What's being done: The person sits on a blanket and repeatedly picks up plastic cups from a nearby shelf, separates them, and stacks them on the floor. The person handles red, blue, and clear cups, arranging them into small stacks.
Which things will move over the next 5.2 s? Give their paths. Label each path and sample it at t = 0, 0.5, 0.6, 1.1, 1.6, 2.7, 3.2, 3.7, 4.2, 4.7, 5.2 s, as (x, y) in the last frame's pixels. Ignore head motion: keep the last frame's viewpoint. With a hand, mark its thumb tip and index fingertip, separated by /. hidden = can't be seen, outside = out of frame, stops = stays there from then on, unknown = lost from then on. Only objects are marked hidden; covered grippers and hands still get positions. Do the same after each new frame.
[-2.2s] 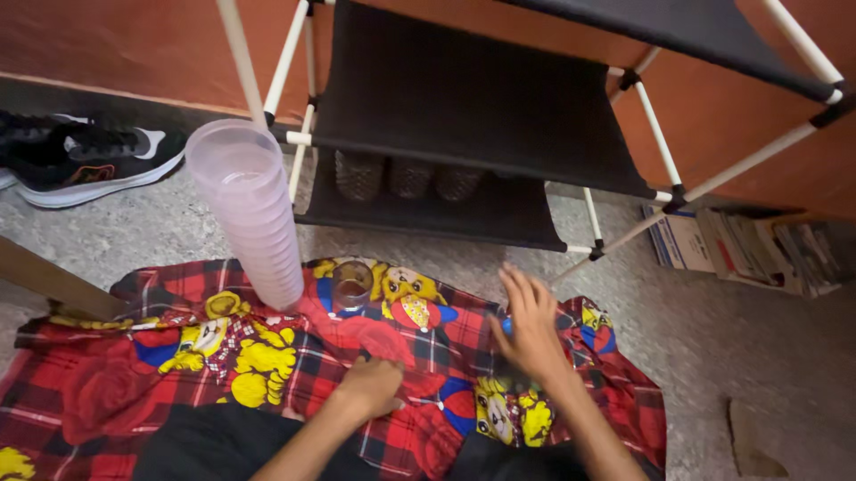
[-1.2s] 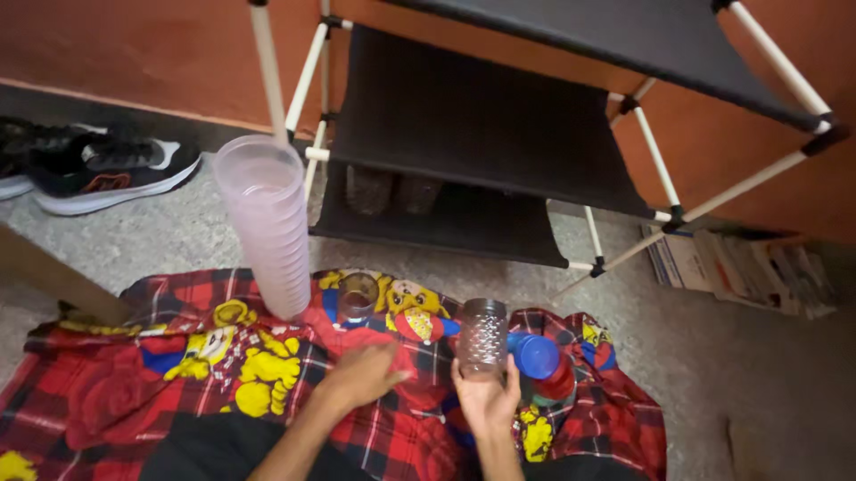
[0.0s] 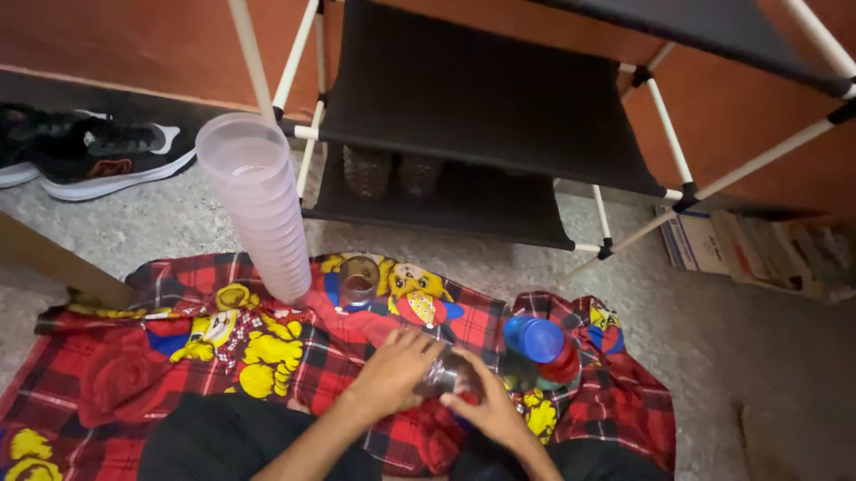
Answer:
smoky textured plastic jar: (439, 371) (439, 372) (440, 371) (426, 388) (397, 330) (331, 300) stops
dark round jar lid: (467, 379) (460, 375) (461, 372) (448, 389) (482, 367) (491, 361) (523, 370) (512, 373) (504, 374) hidden hidden
left hand: (426, 399)/(441, 346) (421, 386)/(443, 340) (423, 385)/(445, 339) (418, 407)/(437, 357) (417, 365)/(391, 303) (345, 318)/(314, 282) (404, 349)/(387, 324) (400, 357)/(385, 320) (403, 360)/(390, 320) (392, 386)/(386, 352) (392, 391)/(384, 356)
right hand: (447, 403)/(456, 357) (451, 381)/(451, 360) (451, 385)/(452, 358) (438, 413)/(448, 362) (459, 384)/(484, 337) (480, 380)/(504, 334) (521, 399)/(523, 345) (528, 395)/(502, 357) (522, 388)/(499, 354) (468, 356)/(476, 321) (408, 216)/(441, 165)

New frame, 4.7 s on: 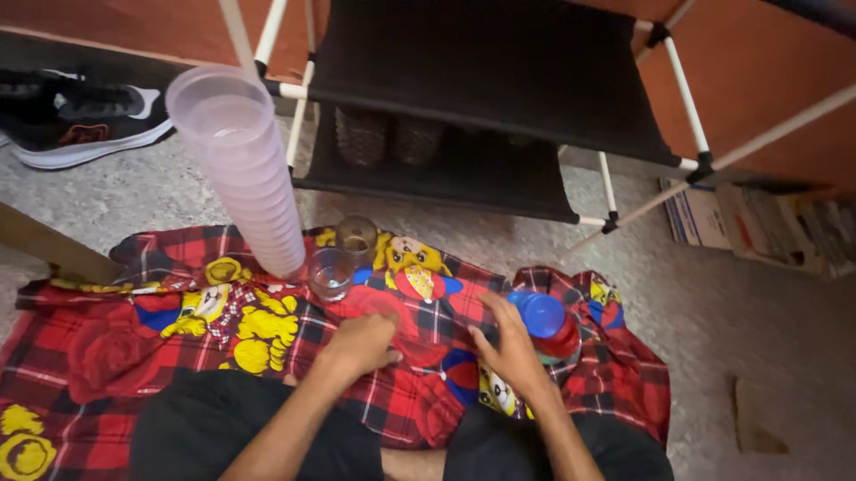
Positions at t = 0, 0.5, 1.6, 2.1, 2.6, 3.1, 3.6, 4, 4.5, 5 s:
smoky textured plastic jar: (356, 239) (356, 239) (356, 239) (356, 239) (356, 239) (356, 239) (356, 239) (356, 239) (345, 231) (334, 223)
smoky textured plastic jar: (416, 142) (416, 142) (443, 349) (447, 375) (447, 378) (436, 366) (423, 324) (414, 283) (392, 245) (385, 248)
dark round jar lid: hidden hidden (461, 346) (472, 376) (470, 375) (459, 365) (476, 354) (473, 355) (466, 356) (464, 357)
left hand: (396, 357)/(389, 324) (396, 362)/(388, 327) (442, 380)/(450, 313) (434, 395)/(461, 346) (442, 400)/(461, 346) (435, 398)/(447, 340) (424, 358)/(424, 296) (418, 316)/(418, 257) (406, 270)/(383, 222) (397, 277)/(378, 223)
right hand: (471, 328)/(480, 292) (408, 184)/(443, 129) (470, 365)/(475, 330) (456, 373)/(470, 356) (462, 378)/(471, 356) (453, 389)/(457, 340) (463, 376)/(476, 323) (459, 380)/(472, 327) (453, 382)/(463, 329) (453, 384)/(462, 331)

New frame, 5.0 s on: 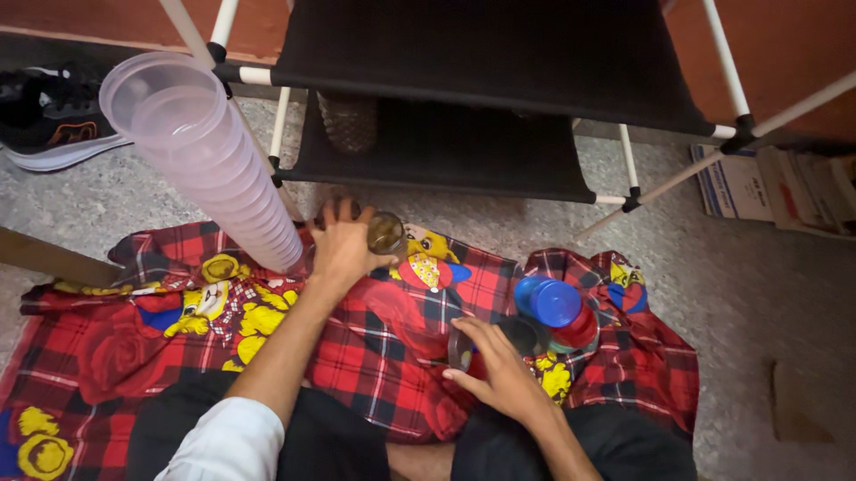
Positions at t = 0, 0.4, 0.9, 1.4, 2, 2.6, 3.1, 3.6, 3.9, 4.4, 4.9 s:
smoky textured plastic jar: (381, 234) (364, 223) (365, 227) stops
smoky textured plastic jar: (349, 123) (349, 123) (349, 123) (349, 123) (349, 123) (349, 123) (349, 123) (372, 131) (435, 308) (498, 317) (465, 315)
dark round jar lid: (460, 349) (461, 350) (525, 321) (514, 339) (507, 341) (506, 330) stops
dark round jar lid: hidden hidden hidden hidden hidden hidden hidden hidden (437, 281) (504, 287) (537, 271)
left hand: (393, 264)/(371, 208) (376, 250)/(348, 199) (376, 257)/(344, 200) (407, 304)/(392, 248) (396, 374)/(390, 327) (393, 370)/(386, 325) (409, 349)/(391, 341) (384, 351)/(369, 334) (347, 306)/(330, 314) (381, 298)/(368, 277) (326, 288)/(407, 280)
right hand: (449, 376)/(458, 321) (448, 377)/(457, 322) (502, 334)/(541, 291) (523, 368)/(506, 318) (513, 360)/(513, 317) (520, 343)/(528, 322) (443, 277)/(457, 287) (397, 180)/(396, 170) (475, 312)/(433, 298) (547, 320)/(480, 296) (655, 386)/(610, 378)

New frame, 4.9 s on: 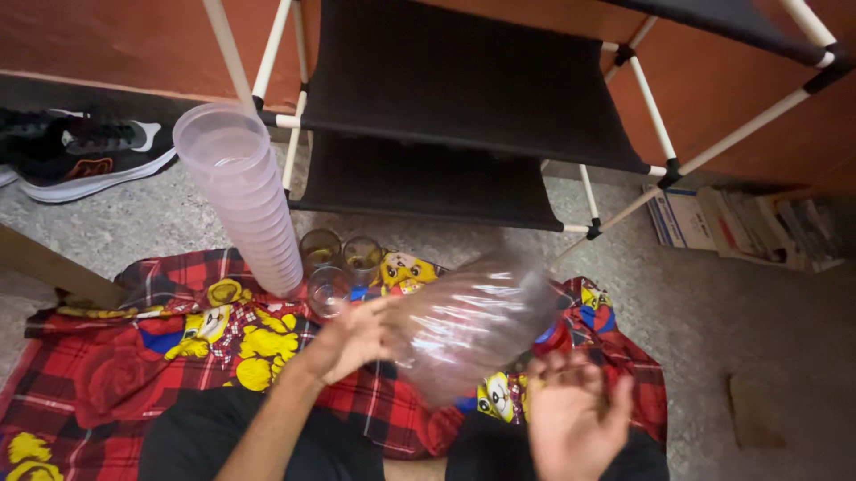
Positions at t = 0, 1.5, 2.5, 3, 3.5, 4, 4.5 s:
smoky textured plastic jar: (461, 331) (441, 400) (378, 295) (368, 296) stops
dark round jar lid: (526, 287) (462, 397) (504, 357) (561, 349) (490, 355) (492, 349) (487, 354)
left hand: (344, 301)/(412, 297) (429, 432)/(432, 385) (388, 328)/(377, 272) (383, 333)/(364, 272) (398, 415)/(399, 365) (405, 414)/(402, 366) (405, 412)/(401, 365)
right hand: (631, 385)/(594, 379) (449, 403)/(455, 373) (490, 368)/(513, 328) (539, 349)/(565, 325) (492, 387)/(483, 343) (510, 380)/(487, 335) (502, 365)/(501, 341)

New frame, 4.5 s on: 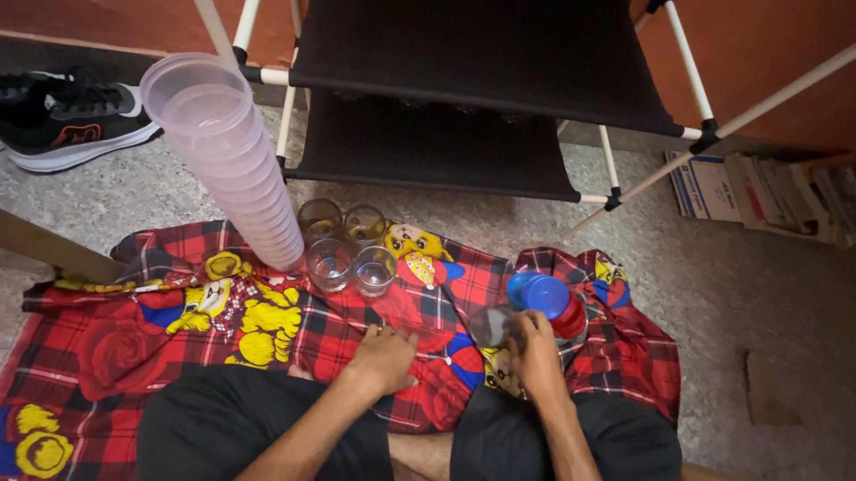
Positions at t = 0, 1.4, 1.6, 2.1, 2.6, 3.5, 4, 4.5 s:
smoky textured plastic jar: hidden (495, 306) (505, 315) (448, 329) (445, 342) (440, 326) (350, 260) (324, 247)
dark round jar lid: hidden (475, 283) (487, 292) (479, 328) (467, 342) (475, 330) stops
left hand: (414, 385)/(409, 338) (406, 348)/(399, 315) (410, 324)/(396, 306) (445, 368)/(447, 301) (431, 361)/(456, 313) (443, 363)/(437, 293) (367, 284)/(336, 224) (343, 271)/(301, 212)
right hand: (513, 339)/(512, 314) (520, 301)/(493, 278) (545, 301)/(508, 278) (514, 333)/(499, 316) (461, 353)/(466, 323) (457, 359)/(480, 305) stops

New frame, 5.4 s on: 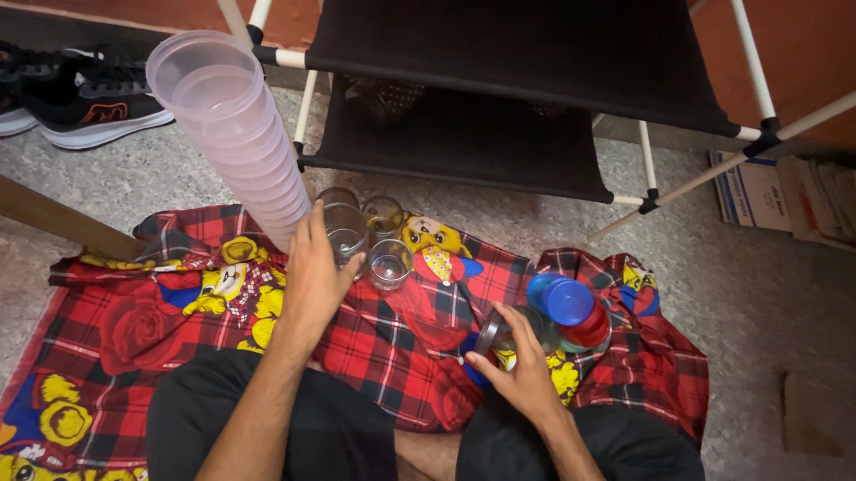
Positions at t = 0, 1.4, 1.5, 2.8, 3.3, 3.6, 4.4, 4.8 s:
dark round jar lid: (488, 334) (513, 327) (509, 328) (492, 324) (517, 312) (514, 316) (505, 310) hidden
left hand: (361, 257)/(316, 199) (433, 340)/(424, 327) (431, 343)/(426, 322) (419, 357)/(417, 318) (420, 357)/(417, 317) (419, 357)/(415, 316) (419, 356)/(415, 317) (417, 358)/(414, 323)
right hand: (470, 357)/(498, 304) (513, 350)/(532, 299) (506, 352)/(520, 299) (502, 349)/(505, 336) (512, 326)/(522, 327) (520, 328)/(532, 332) (505, 337)/(521, 338) (464, 307)/(472, 297)

